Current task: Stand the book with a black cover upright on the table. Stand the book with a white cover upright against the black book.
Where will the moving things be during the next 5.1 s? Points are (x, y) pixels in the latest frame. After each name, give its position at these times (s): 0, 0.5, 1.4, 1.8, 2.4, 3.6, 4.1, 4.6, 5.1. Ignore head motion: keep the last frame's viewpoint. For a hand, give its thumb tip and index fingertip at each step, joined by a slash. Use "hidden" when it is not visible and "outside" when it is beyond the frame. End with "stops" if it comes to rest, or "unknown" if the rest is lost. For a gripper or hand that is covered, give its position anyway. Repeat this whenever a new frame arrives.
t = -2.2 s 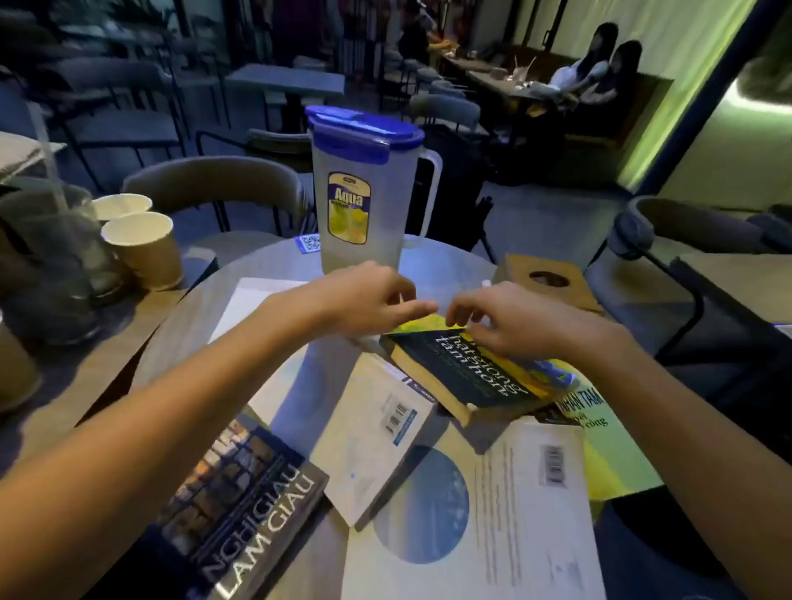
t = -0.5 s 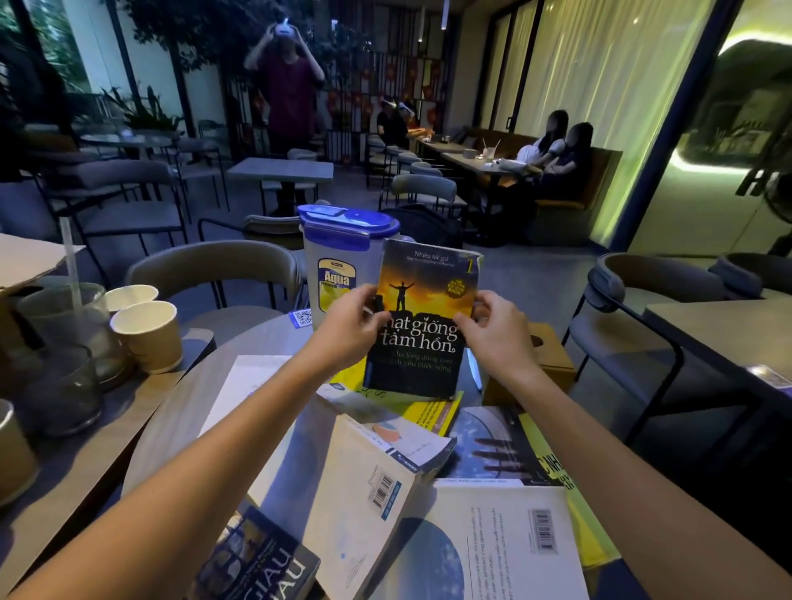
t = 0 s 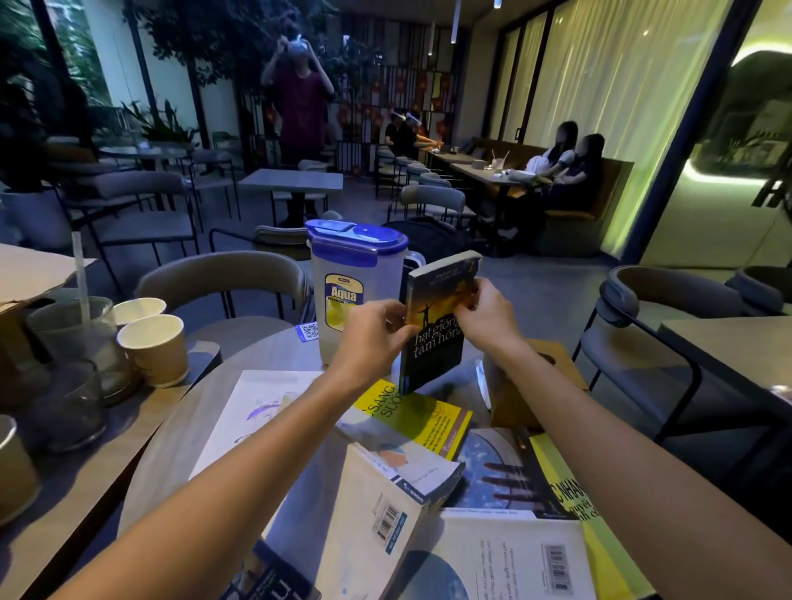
black paperback with sunset cover (Hạt giống tâm hồn): (437, 324) (434, 316) (423, 333) stops
white paperback with blue barcode sticker: (374, 520) (374, 520) (374, 520) (374, 520) (342, 511) (417, 404) (425, 406) (443, 394) (452, 333)
left hand: (418, 325)/(414, 318) (434, 323)/(425, 317) (414, 332)/(404, 335) (358, 361)/(345, 366) (295, 443)/(308, 407) (423, 354)/(411, 293) (446, 376)/(405, 294) (468, 385)/(457, 296) (480, 325)/(476, 265)
right hand: (460, 304)/(460, 285) (441, 269)/(428, 277) (443, 282)/(436, 287) (389, 400)/(403, 414) (322, 464)/(334, 450) (412, 381)/(429, 382) (445, 314)/(400, 288) (470, 292)/(439, 282) (484, 266)/(467, 258)

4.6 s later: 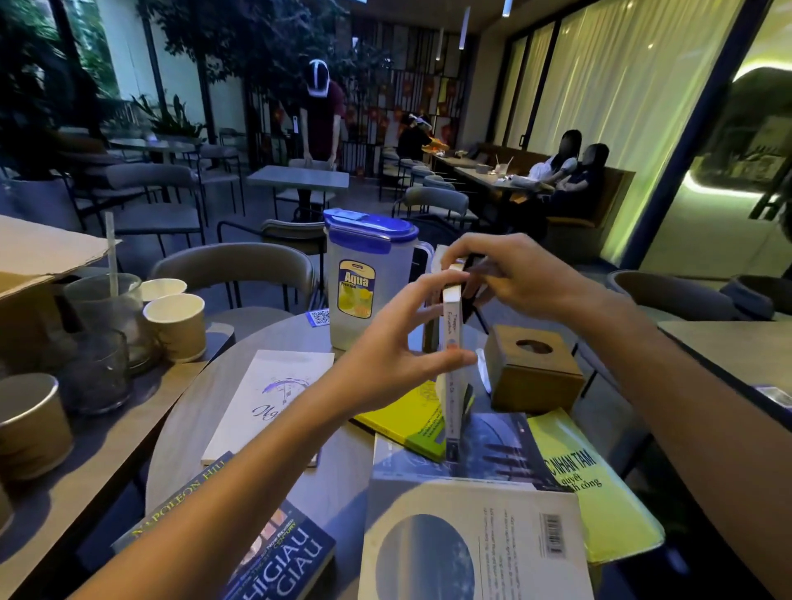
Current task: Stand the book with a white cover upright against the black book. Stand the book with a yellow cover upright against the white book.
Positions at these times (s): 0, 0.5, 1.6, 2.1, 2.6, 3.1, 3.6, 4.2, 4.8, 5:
white paperback with blue barcode sticker: (450, 365) (458, 315) (448, 314) (445, 314) (450, 314) (453, 320) (466, 273) stops
yellow book (Óc sáng suốt): (412, 416) (412, 416) (412, 416) (412, 416) (412, 416) (412, 416) (412, 416) (405, 408) (409, 369) (416, 364)
left hand: (475, 351)/(467, 274) (485, 307)/(483, 252) (445, 295)/(459, 262) (440, 293)/(451, 268) (437, 291)/(447, 251) (389, 333)/(392, 316) (374, 377)/(368, 364) (372, 394)/(353, 378) (359, 347)/(353, 353) (386, 304)/(388, 308)
right hand: (477, 276)/(449, 266) (489, 256)/(473, 248) (462, 262)/(450, 249) (457, 268)/(446, 250) (460, 283)/(462, 246) (457, 295)/(467, 285) (433, 333)/(455, 346) (423, 392)/(439, 388) (450, 345)/(442, 342) (448, 339)/(439, 321)

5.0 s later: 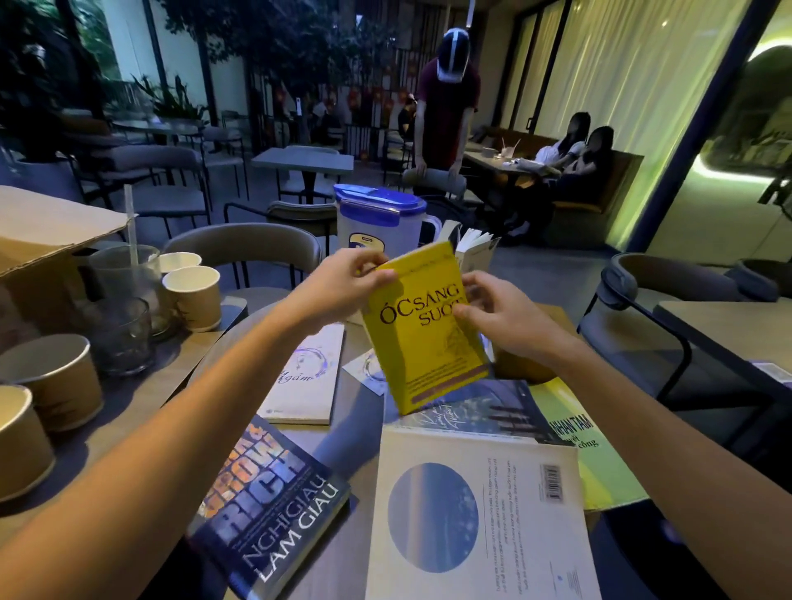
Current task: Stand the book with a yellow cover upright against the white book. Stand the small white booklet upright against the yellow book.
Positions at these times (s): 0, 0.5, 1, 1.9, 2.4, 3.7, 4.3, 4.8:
yellow book (Óc sáng suốt): (424, 327) (450, 326) (480, 307) (473, 301) (467, 297) (456, 299) stops
small white booklet with purple clock (Ngẫm): (301, 371) (301, 371) (301, 371) (301, 371) (301, 371) (301, 371) (295, 368) (316, 286)
left hand: (396, 270)/(397, 275) (440, 277)/(429, 276) (488, 274)/(483, 253) (474, 296)/(481, 261) (468, 286)/(472, 248) (298, 323)/(295, 324) (276, 342)/(269, 344) (288, 259)/(291, 248)
right hand: (454, 306)/(446, 289) (484, 264)/(467, 253) (505, 245)/(489, 237) (489, 246)/(491, 244) (484, 240)/(476, 243) (337, 315)/(345, 315) (315, 357)/(329, 333) (356, 246)/(363, 246)

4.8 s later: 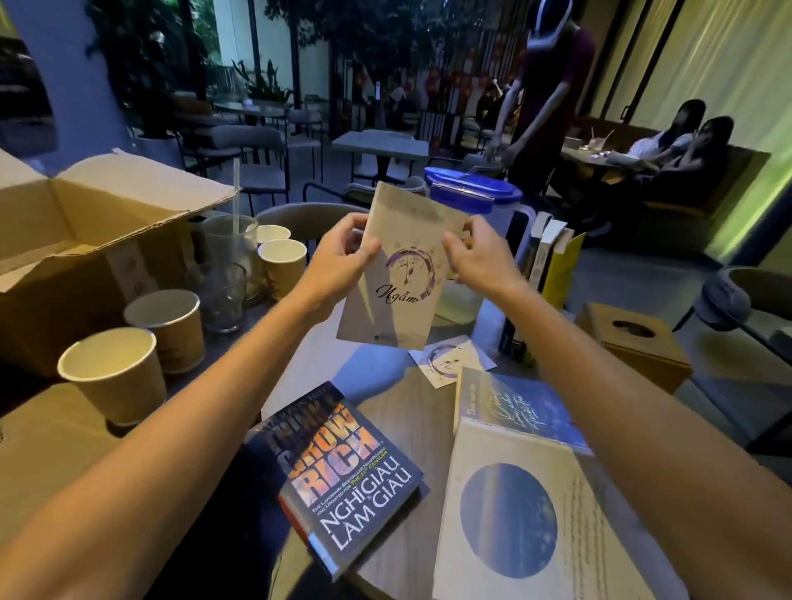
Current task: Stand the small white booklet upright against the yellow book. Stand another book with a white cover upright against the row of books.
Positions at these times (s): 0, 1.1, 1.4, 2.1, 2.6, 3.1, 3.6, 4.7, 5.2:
small white booklet with purple clock (Ngẫm): (402, 268) (569, 302) (567, 302) (562, 294) (568, 294) (592, 248) stops
white book with blue circle on the cover: (544, 501) (544, 501) (544, 501) (544, 501) (544, 501) (544, 501) (537, 506) (492, 329) (493, 332)
left hand: (379, 239)/(382, 228) (565, 286)/(584, 235) (567, 291)/(587, 245) (561, 279)/(573, 232) (558, 257)/(558, 219) (535, 342)/(529, 343) (528, 472)/(527, 438) (510, 263)/(518, 241) (497, 268)/(497, 243)
right hand: (445, 232)/(451, 233) (607, 243)/(600, 237) (590, 233)/(601, 232) (580, 225)/(586, 219) (582, 217)/(584, 206) (544, 316)/(538, 321) (524, 459)/(523, 435) (555, 303)/(552, 288) (560, 276)/(568, 271)

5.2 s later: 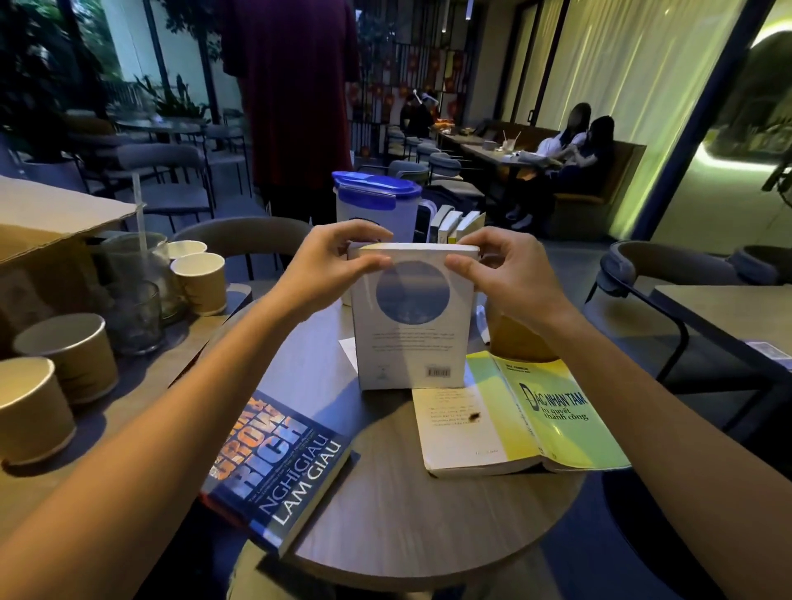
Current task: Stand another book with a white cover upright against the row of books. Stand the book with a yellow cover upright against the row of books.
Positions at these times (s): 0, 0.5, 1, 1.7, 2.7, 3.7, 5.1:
white book with blue circle on the cover: (412, 317) (452, 337) (462, 338) (471, 321) (484, 280) (474, 276) (492, 247)
left hand: (394, 254)/(394, 232) (452, 278)/(458, 242) (504, 319)/(498, 254) (489, 295)/(496, 255) (497, 252)/(501, 226) (468, 266)/(479, 220) (474, 393)/(471, 358)
right hand: (449, 255)/(457, 251) (476, 269)/(484, 259) (447, 264)/(412, 237) (515, 245)/(482, 233) (504, 226)/(487, 218) (488, 225)/(475, 214) (471, 357)/(478, 351)

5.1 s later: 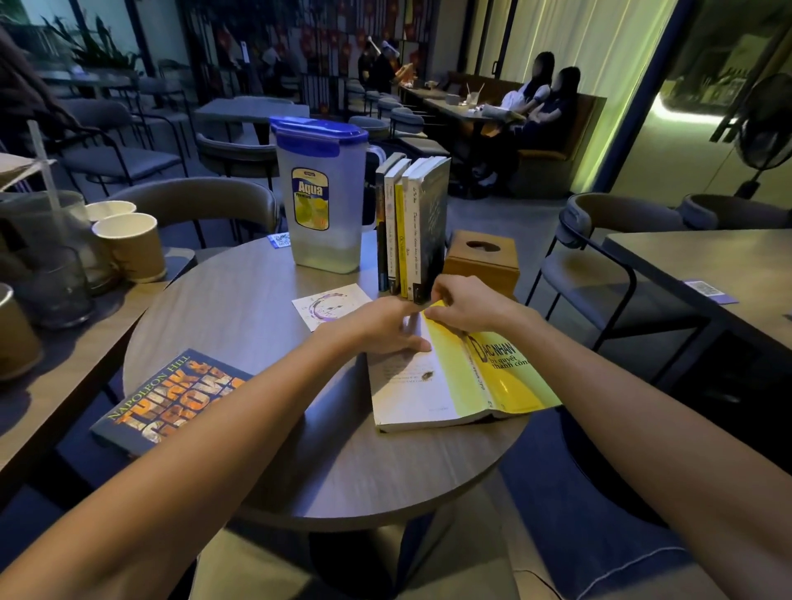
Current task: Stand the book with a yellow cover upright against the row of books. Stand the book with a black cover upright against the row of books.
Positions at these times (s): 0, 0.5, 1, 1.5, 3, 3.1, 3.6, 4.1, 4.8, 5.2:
yellow and white book (Đắc nhân tâm): (460, 369) (437, 330) (426, 325) (404, 336) (440, 230) (439, 231) (437, 236) (436, 235) (431, 242) (431, 242)
dark Think & Grow Rich book: (192, 408) (192, 408) (192, 408) (192, 408) (192, 408) (192, 408) (192, 408) (192, 408) (192, 408) (206, 427)
left hand: (429, 343)/(427, 309) (435, 279)/(428, 251) (420, 265)/(415, 228) (390, 281)/(401, 246) (456, 220)/(466, 172) (448, 226)/(456, 175) (430, 217)/(435, 176) (420, 212)/(418, 189) (259, 376)/(262, 335) (224, 406)/(218, 330)
right hand: (425, 308)/(433, 302) (422, 245)/(429, 237) (404, 215)/(398, 221) (419, 260)/(398, 254) (468, 173)/(451, 166) (463, 181)/(445, 173) (452, 195)/(439, 173) (444, 175)/(428, 150) (256, 355)/(276, 342) (231, 411)/(267, 381)

